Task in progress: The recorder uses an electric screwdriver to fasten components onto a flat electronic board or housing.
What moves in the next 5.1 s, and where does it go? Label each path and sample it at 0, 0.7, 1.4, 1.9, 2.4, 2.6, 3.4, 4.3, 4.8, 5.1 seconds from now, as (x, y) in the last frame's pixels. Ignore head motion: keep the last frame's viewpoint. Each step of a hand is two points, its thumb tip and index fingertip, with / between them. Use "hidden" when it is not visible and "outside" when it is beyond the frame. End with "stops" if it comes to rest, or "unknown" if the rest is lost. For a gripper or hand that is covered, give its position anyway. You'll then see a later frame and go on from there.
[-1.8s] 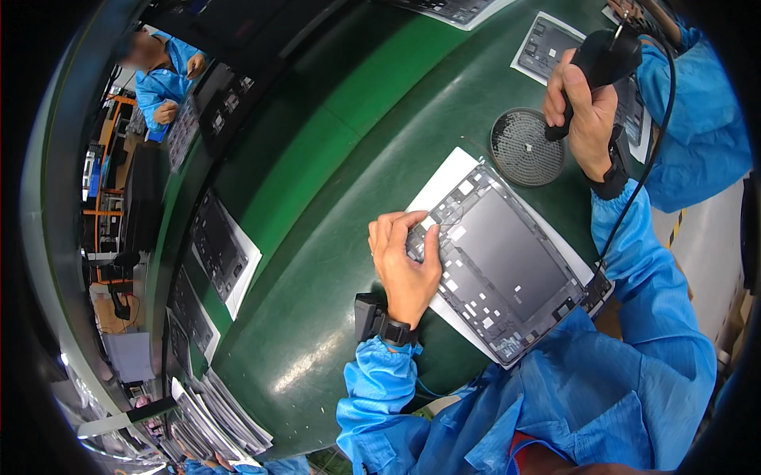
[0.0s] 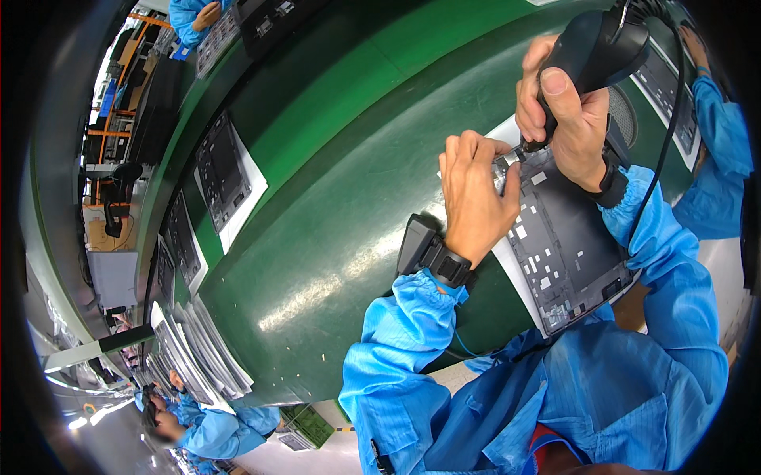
black electric screwdriver: (583, 69) (576, 72) (682, 73) (685, 74) (684, 77) (687, 80) hidden (547, 91) (545, 89) (548, 76)
left hand: (513, 167)/(506, 151) (512, 167)/(505, 151) (505, 176)/(518, 157) (496, 177)/(515, 159) (497, 177)/(513, 160) (501, 171)/(504, 149) (510, 169)/(495, 155) unknown
right hand: (546, 72)/(527, 69) (533, 77)/(529, 87) (673, 57)/(654, 45) (669, 61)/(652, 54) (667, 62)/(649, 59) (671, 62)/(656, 51) unknown

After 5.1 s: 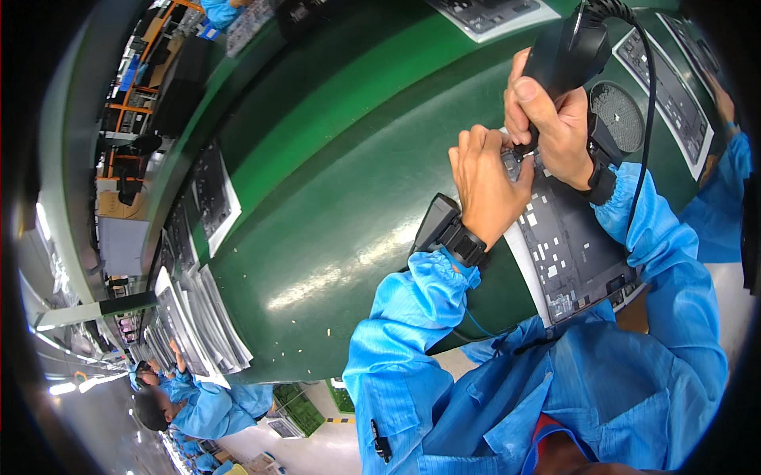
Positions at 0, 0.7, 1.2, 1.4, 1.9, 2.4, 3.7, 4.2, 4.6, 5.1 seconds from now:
black electric screwdriver: (559, 67) hidden hidden hidden hidden (705, 79) (695, 79) (698, 79) (605, 40) (589, 40)
tablet housing on white sheet: (566, 232) (500, 190) (314, 107) (247, 147) stops
tablet housing on white sheet: (487, 13) (487, 13) outside outside (502, 117) (569, 212) stops
left hand: (524, 163)/(507, 146) (433, 130)/(421, 122) (275, 113)/(267, 109) (313, 57)/(312, 61) (478, 158)/(477, 142) (521, 214)/(503, 188) (516, 150)/(506, 128) (518, 147)/(508, 128) stops
right hand: (524, 80)/(515, 82) (550, 146)/(553, 121) (492, 39)/(483, 32) (494, 39)/(489, 31) (646, 107)/(708, 83) (696, 67)/(685, 46) (675, 71)/(665, 70) (682, 67)/(669, 60) (557, 44)/(549, 55) (554, 43)/(543, 51)

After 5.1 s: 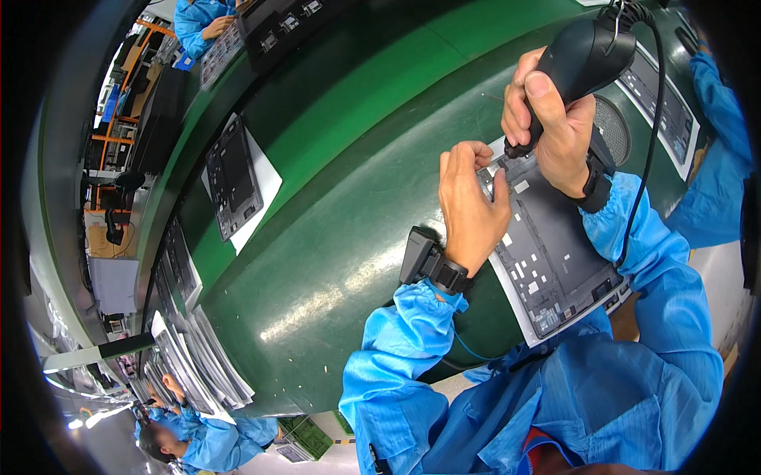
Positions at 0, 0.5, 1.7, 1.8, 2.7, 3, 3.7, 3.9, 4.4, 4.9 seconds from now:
black electric screwdriver: (568, 74) (560, 79) (554, 88) (553, 88) (677, 88) (674, 86) (665, 80) (656, 65) (536, 88) (538, 87)
left hand: (499, 172)/(487, 153) (496, 171)/(487, 147) (496, 169)/(488, 144) (497, 169)/(487, 144) (484, 184)/(472, 148) (486, 183)/(472, 149) (485, 183)/(473, 149) (490, 183)/(478, 151) (499, 180)/(480, 155) (499, 181)/(481, 150)
right hand: (527, 72)/(515, 79) (520, 80)/(509, 87) (503, 96)/(508, 116) (502, 96)/(504, 116) (669, 72)/(655, 68) unknown

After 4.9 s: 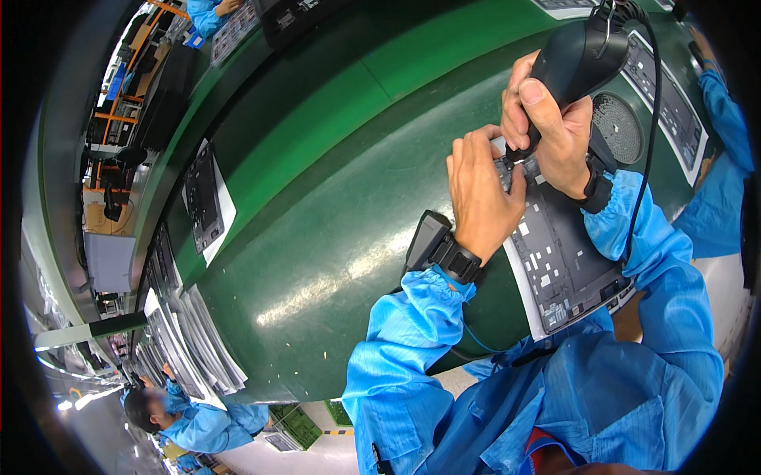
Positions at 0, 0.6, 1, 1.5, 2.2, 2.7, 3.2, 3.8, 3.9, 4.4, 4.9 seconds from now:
black electric screwdriver: (566, 76) (564, 83) (560, 80) (564, 82) (660, 34) (695, 90) (695, 90) (695, 90) (695, 90) (666, 96) (681, 90)
tablet housing on white sheet: (564, 237) (564, 237) (564, 237) (564, 237) (564, 237) (568, 231) (437, 155) (275, 110) stops
tablet housing on white sheet: (568, 5) (568, 5) (568, 5) (568, 5) (568, 5) (568, 5) (568, 5) outside outside (503, 108) (569, 236)
left hand: (516, 169)/(501, 136) (513, 170)/(499, 131) (515, 167)/(501, 145) (515, 168)/(501, 142) (511, 186)/(510, 166) (461, 157)/(456, 144) (368, 130)/(363, 117) (449, 9)/(465, 33) (460, 4)/(476, 24) (478, 137)/(480, 131) (527, 263)/(508, 237)
right hand: (520, 78)/(511, 91) (511, 93)/(505, 101) (501, 92)/(501, 106) (510, 96)/(505, 96) (671, 61)/(671, 46) (603, 218)/(613, 195) (590, 53)/(585, 22) (536, 31)/(533, 21) (533, 30)/(529, 20) (700, 134)/(651, 54) (689, 79)/(678, 64)

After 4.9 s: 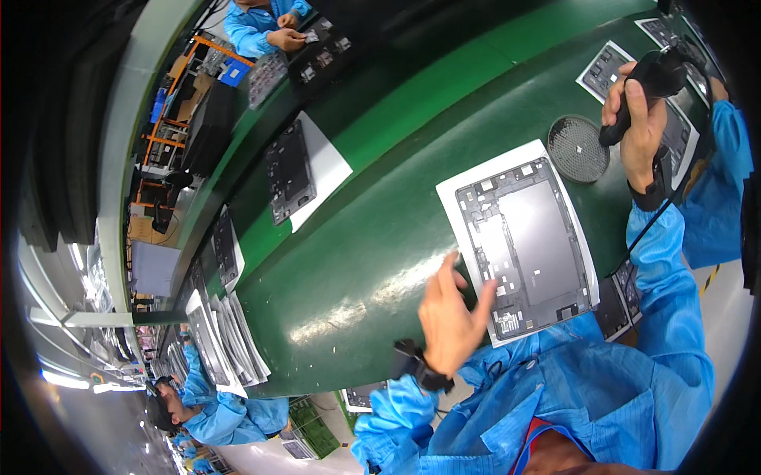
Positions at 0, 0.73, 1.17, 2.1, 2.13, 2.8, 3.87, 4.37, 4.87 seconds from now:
black electric screwdriver: (642, 93) (645, 97) (646, 97) (534, 117) (535, 115) (534, 116) (527, 120) (643, 89) (636, 93)
left hand: (486, 279)/(467, 256) (480, 205)/(475, 194) (481, 203)/(476, 192) (488, 203)/(479, 191) (488, 203)/(480, 191) unknown
right hand: (630, 79)/(620, 67) (621, 77)/(615, 85) (624, 76)/(616, 86) (480, 119)/(484, 135) (478, 120)/(483, 136) (478, 123)/(478, 118) (469, 131)/(474, 142) (618, 70)/(609, 78) (612, 72)/(603, 76)

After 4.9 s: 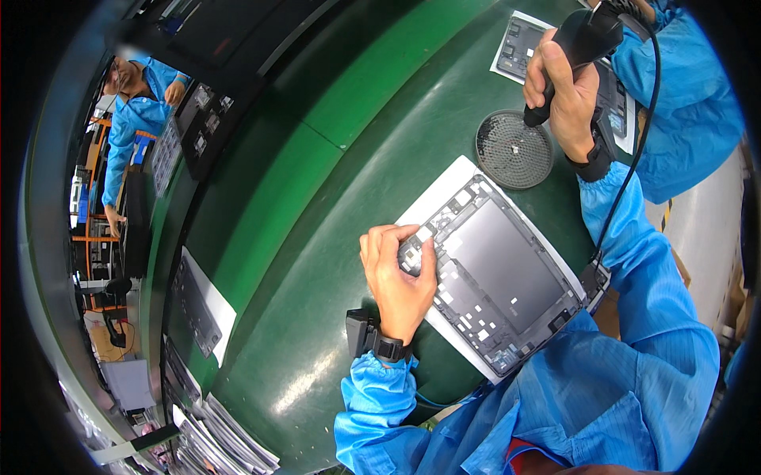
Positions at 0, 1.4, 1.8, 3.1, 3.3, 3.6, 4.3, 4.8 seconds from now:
black electric screwdriver: (573, 59) (363, 230) (363, 231) (351, 239) (415, 131) (546, 64) stops
tablet housing on white sheet: (491, 273) (491, 273) (491, 273) (491, 273) (491, 273) (488, 279) (284, 239) (197, 250)
right hand: (548, 45)/(536, 52) (367, 203)/(365, 183) (365, 205)/(364, 186) (355, 205)/(368, 210) (413, 111)/(392, 85) (546, 216)/(549, 188) (451, 250)/(450, 231) (459, 268)/(455, 253)

